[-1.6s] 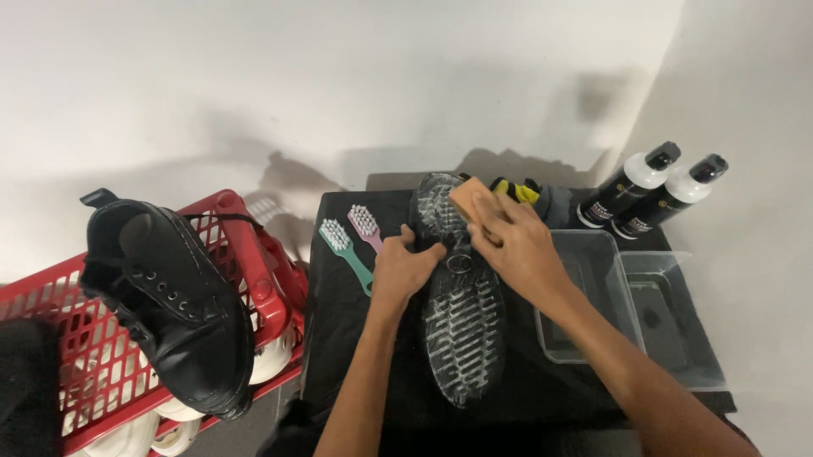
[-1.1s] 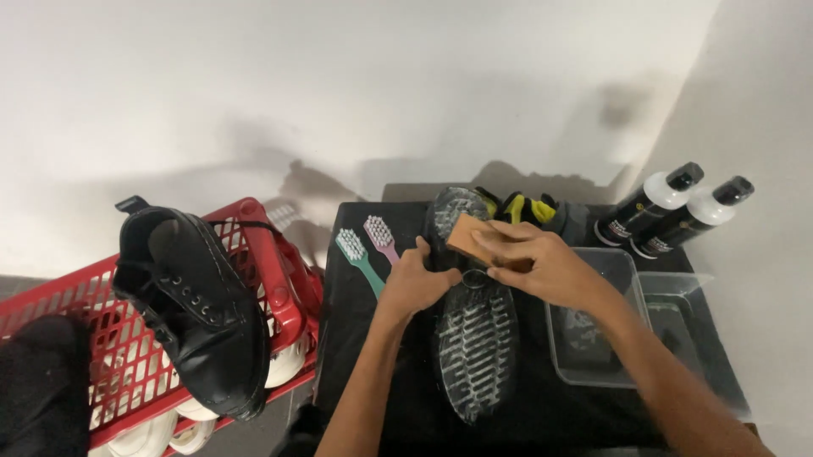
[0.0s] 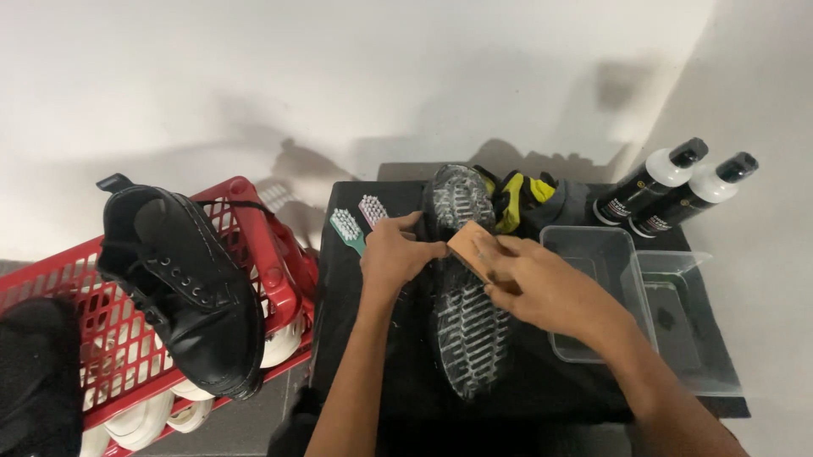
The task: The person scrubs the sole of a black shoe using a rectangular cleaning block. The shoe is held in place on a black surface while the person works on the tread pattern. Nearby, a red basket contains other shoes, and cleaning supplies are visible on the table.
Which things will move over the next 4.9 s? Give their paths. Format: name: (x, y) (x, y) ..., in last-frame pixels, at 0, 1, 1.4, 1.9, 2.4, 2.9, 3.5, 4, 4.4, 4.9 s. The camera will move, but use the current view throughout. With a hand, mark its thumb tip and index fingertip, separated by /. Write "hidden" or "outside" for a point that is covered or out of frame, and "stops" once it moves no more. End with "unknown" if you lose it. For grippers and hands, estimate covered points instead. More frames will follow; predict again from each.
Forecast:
wooden block brush: (480, 254) (466, 276) (477, 271) (465, 276) (482, 303) (482, 273) (478, 263) (462, 265) (478, 250) (474, 253)
left hand: (454, 250)/(418, 216) (453, 230)/(429, 209) (451, 231)/(427, 210) (448, 229)/(432, 234) (447, 231)/(419, 242) (447, 231)/(425, 222) (448, 215)/(426, 226) (444, 210)/(427, 221) stops
right hand: (487, 293)/(478, 262) (469, 315)/(459, 258) (486, 312)/(494, 298) (477, 318)/(454, 251) (479, 348)/(475, 274) (472, 309)/(476, 243) (472, 297)/(476, 235) (458, 299)/(459, 245) (472, 284)/(474, 225) (469, 280)/(470, 228)

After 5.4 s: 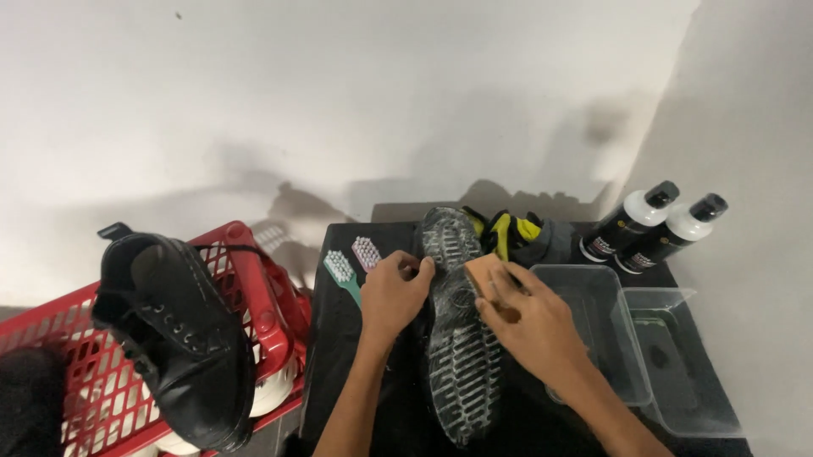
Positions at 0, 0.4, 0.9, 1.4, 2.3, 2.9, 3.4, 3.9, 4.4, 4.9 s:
wooden block brush: (493, 283) (472, 295) (463, 296) (478, 275) (462, 421) (486, 374) (441, 445) (510, 378) (517, 365) (508, 317)
left hand: (429, 260)/(422, 274) (433, 259)/(425, 274) (438, 251)/(423, 274) (434, 241)/(408, 280) (445, 269)/(408, 279) (443, 270)/(401, 287) (430, 268)/(397, 223) (426, 280)/(403, 238) stops
right hand: (484, 305)/(492, 269) (468, 317)/(469, 276) (456, 326)/(458, 274) (469, 301)/(488, 252) (466, 452)/(461, 387) (491, 408)/(477, 376) outside/(434, 413) (520, 403)/(497, 355) (515, 396)/(518, 354) (509, 351)/(516, 310)

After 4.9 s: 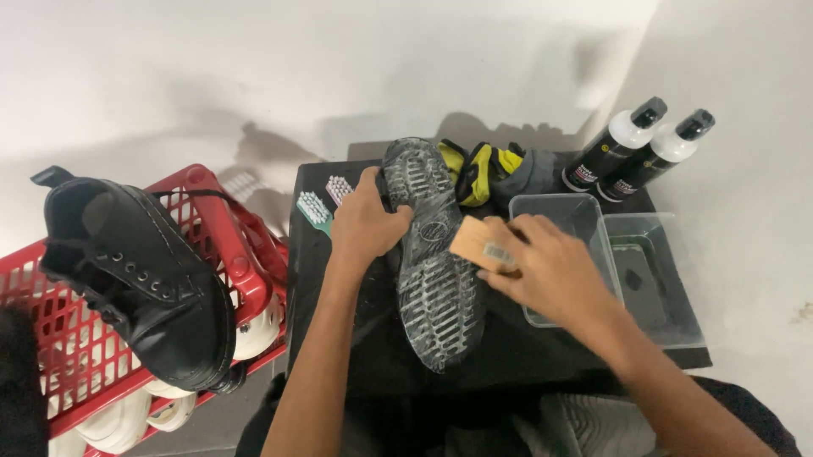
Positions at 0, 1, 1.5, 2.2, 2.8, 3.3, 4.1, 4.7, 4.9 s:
wooden block brush: (486, 248) (459, 243) (436, 273) (485, 223) (476, 216) (458, 234) (455, 260) (481, 219) (451, 269)
left hand: (403, 215)/(377, 178) (409, 204)/(386, 183) (409, 209)/(389, 191) (411, 207)/(394, 186) (413, 207)/(400, 192) (409, 201)/(373, 223) (408, 199)/(376, 229) (415, 205)/(401, 197) (410, 201)/(395, 188)
right hand: (488, 280)/(495, 239) (448, 270)/(459, 216) (432, 298)/(431, 246) (471, 242)/(493, 201) (464, 238)/(485, 194) (446, 260)/(460, 209) (446, 289)/(453, 232) (468, 244)/(485, 201) (441, 298)/(445, 256)

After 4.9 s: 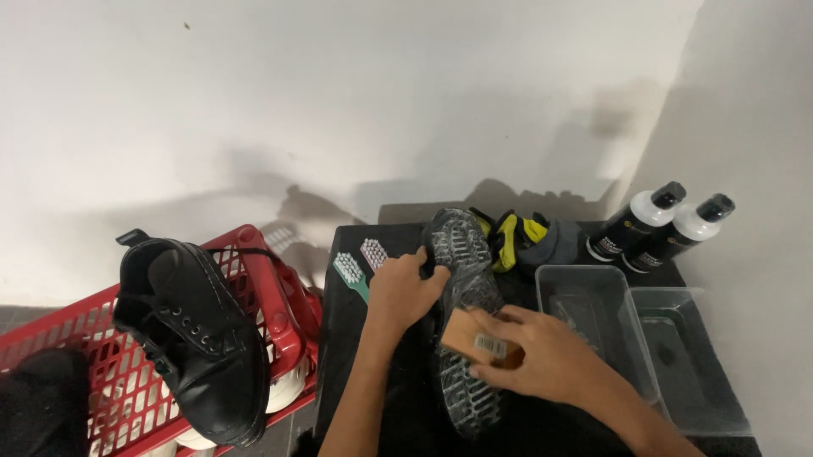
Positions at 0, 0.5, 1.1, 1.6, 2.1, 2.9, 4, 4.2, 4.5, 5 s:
wooden block brush: (479, 339) (497, 283) (486, 342) (509, 332) (483, 332) (472, 353) (480, 321) (471, 399) (479, 359) (460, 367)
left hand: (442, 271)/(426, 256) (443, 272)/(427, 252) (443, 259)/(422, 247) (449, 260)/(423, 245) (446, 259)/(423, 253) (442, 259)/(418, 249) (443, 263)/(419, 257) (435, 263)/(412, 261) (439, 270)/(415, 272) (439, 271)/(415, 272)
right hand: (470, 368)/(473, 324) (481, 305)/(500, 265) (482, 373)/(474, 311) (507, 361)/(508, 306) (483, 355)/(482, 318) (479, 386)/(460, 325) (477, 351)/(478, 302) (479, 432)/(460, 368) (475, 397)/(477, 343) (458, 403)/(461, 356)

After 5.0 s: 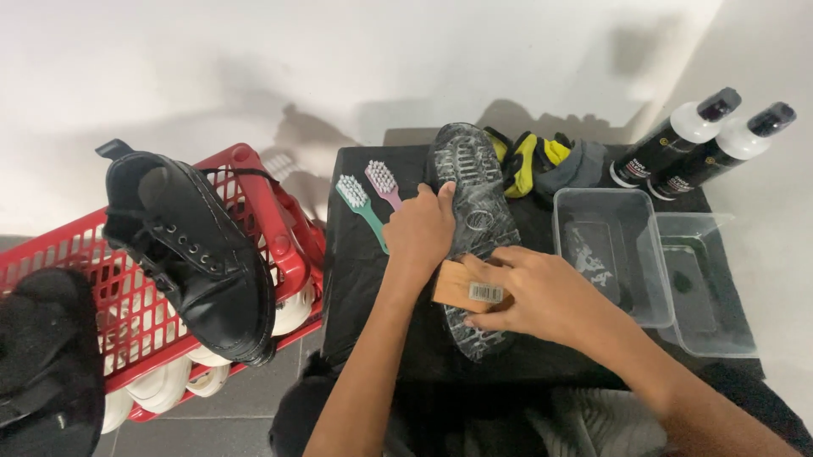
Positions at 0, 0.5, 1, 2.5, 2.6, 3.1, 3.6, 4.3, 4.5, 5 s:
wooden block brush: (471, 288) (469, 290) (470, 292) (489, 271) stops
right hand: (468, 323)/(473, 278) (467, 330)/(474, 282) (469, 328)/(476, 283) (488, 308)/(484, 257) (490, 304)/(482, 252) (493, 301)/(481, 246) (496, 299)/(479, 239) (494, 302)/(481, 248) (493, 302)/(481, 246) (495, 300)/(478, 241)

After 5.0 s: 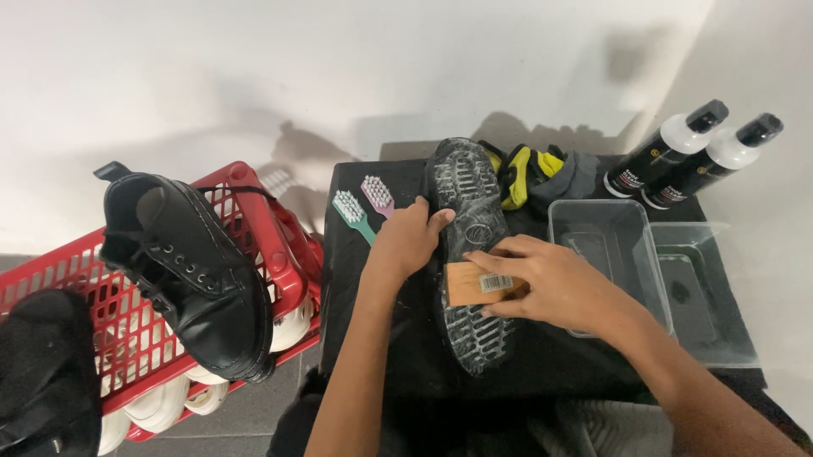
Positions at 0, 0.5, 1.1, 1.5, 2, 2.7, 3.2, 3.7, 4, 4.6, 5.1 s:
wooden block brush: (484, 283) (485, 284) (486, 283) (490, 252) (492, 245) (477, 329) (477, 316) (479, 271) (483, 274) (478, 257) (496, 243)
left hand: (452, 210)/(422, 205) (451, 211)/(422, 206) (452, 210)/(422, 205) (452, 212)/(424, 206) (451, 211)/(423, 206) (453, 210)/(432, 214) (454, 210)/(433, 212) (459, 209)/(438, 211) (459, 209)/(440, 208) (452, 204)/(436, 213) (452, 199)/(432, 204)
right hand: (491, 314)/(474, 255) (491, 313)/(473, 255) (492, 312)/(474, 254) (491, 282)/(484, 229) (490, 272)/(495, 235) (479, 354)/(468, 308) (475, 338)/(487, 335) (474, 297)/(481, 253) (479, 304)/(480, 270) (474, 283)/(483, 236) (491, 264)/(499, 228)

